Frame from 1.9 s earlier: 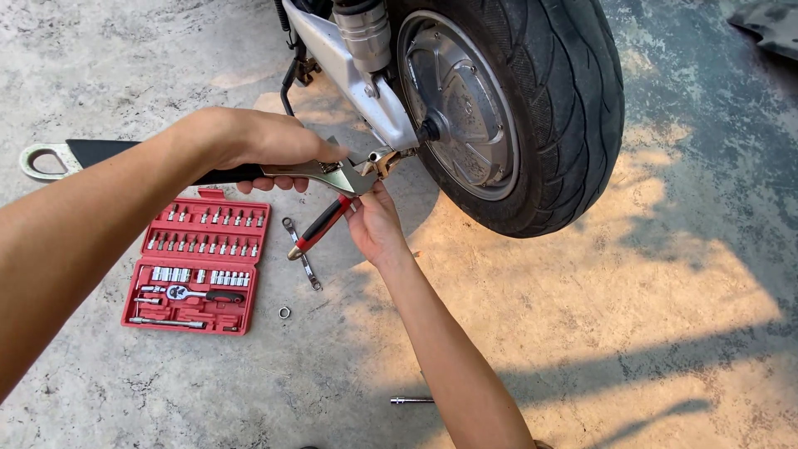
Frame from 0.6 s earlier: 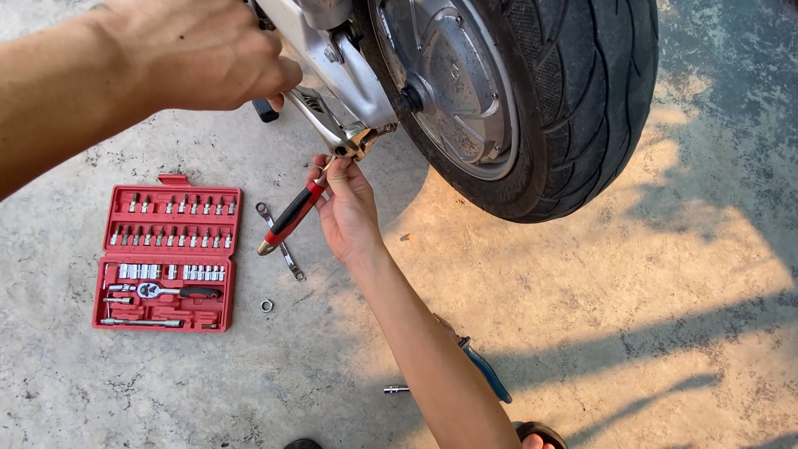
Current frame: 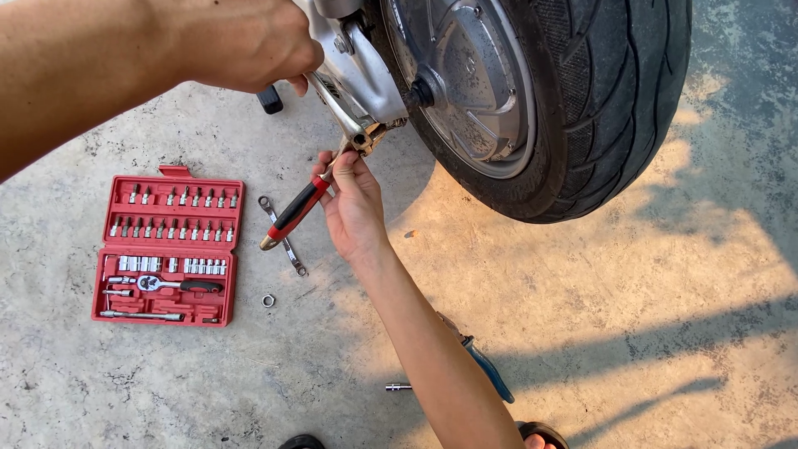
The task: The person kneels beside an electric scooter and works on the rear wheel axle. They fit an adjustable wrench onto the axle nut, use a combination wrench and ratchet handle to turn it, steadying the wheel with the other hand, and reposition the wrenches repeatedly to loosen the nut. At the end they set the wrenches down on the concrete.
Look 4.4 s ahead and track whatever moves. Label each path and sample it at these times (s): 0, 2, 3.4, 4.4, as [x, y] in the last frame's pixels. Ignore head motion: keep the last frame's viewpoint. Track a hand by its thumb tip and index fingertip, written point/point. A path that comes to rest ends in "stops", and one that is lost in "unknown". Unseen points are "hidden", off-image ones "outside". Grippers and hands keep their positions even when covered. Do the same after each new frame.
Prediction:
large black-handled adjustable wrench: [289, 56] hidden [271, 334] [271, 334]
red and black handled adjustable wrench: [324, 182] [324, 213] [311, 206] [283, 170]
right hand: [344, 152]/[333, 158] [308, 192]/[320, 219] [317, 186]/[303, 192] [305, 126]/[290, 128]

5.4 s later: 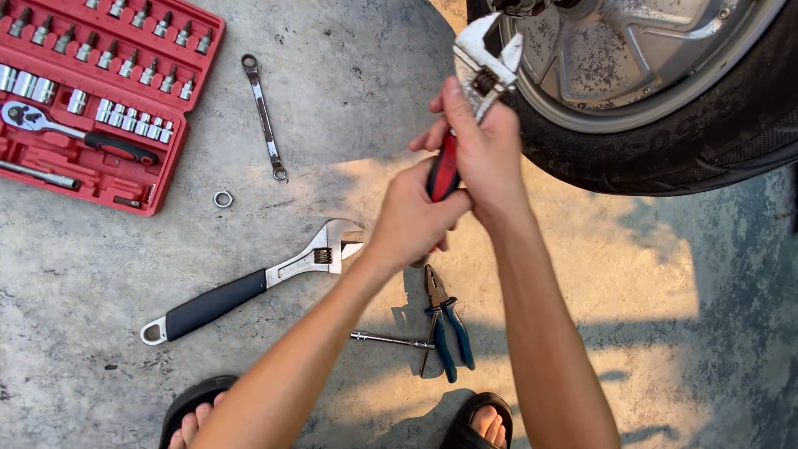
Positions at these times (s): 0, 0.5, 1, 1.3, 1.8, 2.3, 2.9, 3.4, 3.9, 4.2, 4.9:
large black-handled adjustable wrench: [256, 283] [256, 283] [256, 283] [256, 283] [256, 283] [256, 283] [256, 283] [220, 298] [203, 8] outside outside
red and black handled adjustable wrench: [454, 150] [501, 146] [485, 157] [393, 107] [392, 64] [397, 67] [395, 76] [407, 102] [432, 102] [438, 102] [414, 107]
left hand: [468, 193]/[460, 190] [536, 182]/[529, 194] [519, 189]/[502, 195] [386, 162]/[373, 156] [366, 121]/[362, 101] [374, 121]/[370, 108] [298, 228]/[273, 234] [251, 295]/[261, 266] [282, 61]/[215, 40] outside outside
right hand: [457, 78]/[435, 107] [476, 86]/[470, 117] [468, 86]/[450, 118] [420, 59]/[380, 78] [449, 18]/[405, 23] outside/[422, 1] outside [462, 35]/[456, 8] [486, 40]/[470, 28] [488, 43]/[475, 40] [469, 42]/[450, 49]

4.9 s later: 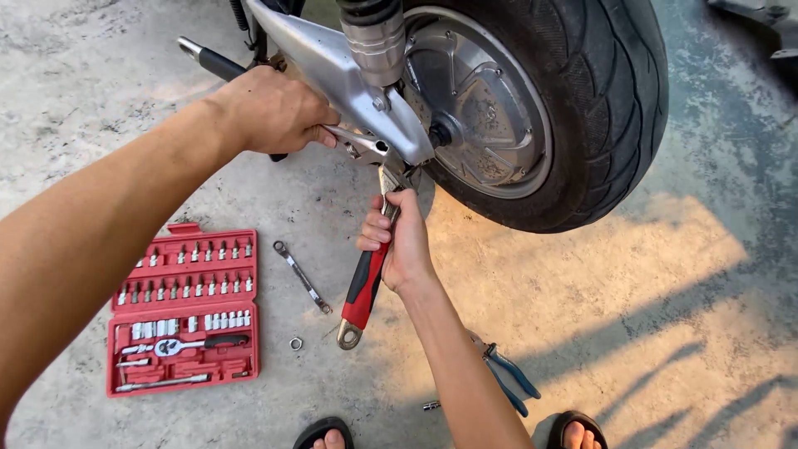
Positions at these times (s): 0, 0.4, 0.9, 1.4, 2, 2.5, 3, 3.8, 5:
large black-handled adjustable wrench: [289, 105] [283, 115] [297, 107] [302, 119] [303, 115] [322, 127] [337, 137] [306, 174] [273, 250]
red and black handled adjustable wrench: [377, 247] [371, 254] [370, 246] [360, 243] [354, 246] [353, 254] [351, 251] [339, 243] [376, 275]
right hand: [391, 191]/[381, 202] [385, 195]/[375, 205] [384, 195]/[376, 205] [379, 180]/[369, 208] [376, 176]/[367, 208] [373, 178]/[367, 213] [371, 175]/[365, 206] [366, 175]/[359, 199] [386, 214]/[379, 240]

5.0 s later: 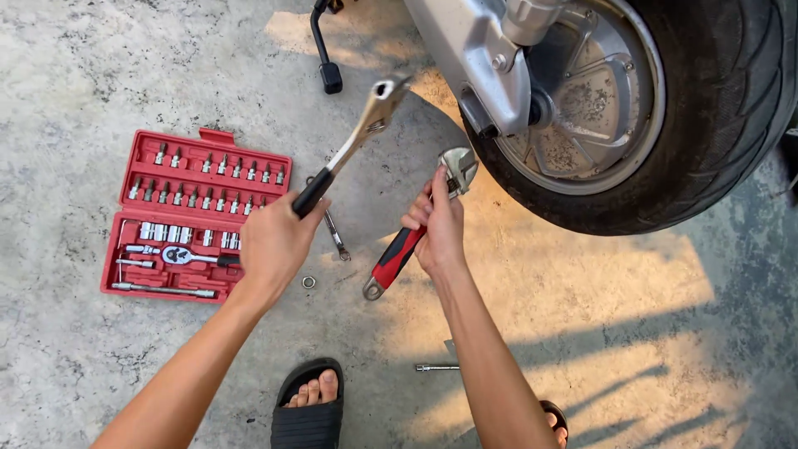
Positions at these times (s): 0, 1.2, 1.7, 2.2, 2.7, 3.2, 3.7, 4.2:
large black-handled adjustable wrench: [327, 178] [369, 299] stops
red and black handled adjustable wrench: [418, 227] [400, 186] [408, 176] [407, 181] [404, 174] [420, 207] [399, 175] [399, 174]
left hand: [328, 203]/[304, 214] [403, 202]/[383, 223] [406, 198]/[384, 213] [408, 197]/[396, 215] [407, 203]/[393, 219] [420, 237]/[407, 252] [391, 209]/[380, 217] [389, 206]/[382, 213]
right hand: [444, 171]/[429, 195] [418, 121]/[420, 150] [449, 127]/[419, 142] [450, 126]/[422, 145] [468, 107]/[429, 122] [425, 130]/[426, 154] [456, 118]/[423, 133] [458, 120]/[427, 135]

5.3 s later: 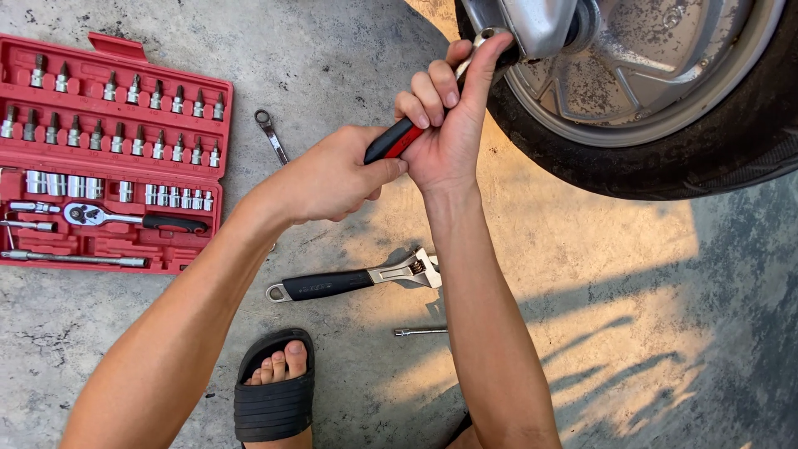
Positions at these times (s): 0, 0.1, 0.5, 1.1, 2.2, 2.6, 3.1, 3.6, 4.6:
red and black handled adjustable wrench: [414, 125] [415, 127] [419, 134] [444, 166] [419, 142] [423, 151] [410, 167] [418, 157] [434, 164]
left hand: [406, 167]/[393, 179] [405, 168]/[394, 180] [408, 183]/[400, 185] [444, 201]/[425, 223] [420, 184]/[395, 196] [425, 189]/[400, 207] [415, 193]/[405, 220] [429, 200]/[401, 218] [426, 172]/[432, 204]
right hand: [509, 52]/[460, 54] [512, 54]/[462, 57] [515, 45]/[463, 79] [482, 73]/[448, 85] [492, 49]/[456, 62] [481, 39]/[444, 62] [439, 58]/[417, 77] [478, 56]/[441, 78] [462, 70]/[450, 93]

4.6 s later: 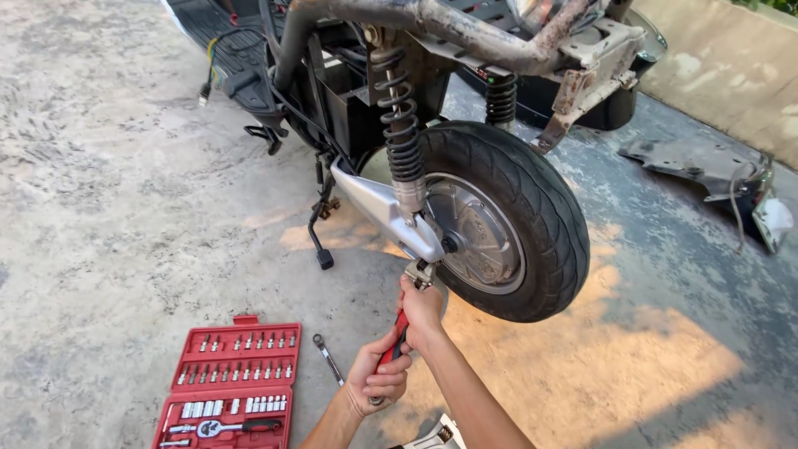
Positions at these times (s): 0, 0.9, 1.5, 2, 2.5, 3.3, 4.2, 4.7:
red and black handled adjustable wrench: [401, 327] [386, 314] [382, 309] [343, 321] [366, 330] [350, 332] [358, 320] [357, 327]
left hand: [394, 331]/[399, 348] [387, 333]/[381, 349] [374, 308]/[382, 335] [345, 358]/[319, 352] [385, 351]/[377, 345] [333, 360]/[338, 343] [342, 348]/[346, 334] [329, 354]/[351, 357]
right hand: [403, 275]/[402, 288] [395, 274]/[387, 280] [391, 279]/[380, 283] [358, 292]/[346, 299] [362, 296]/[347, 301] [366, 297]/[354, 300] [376, 285]/[362, 289] [365, 292]/[357, 296]

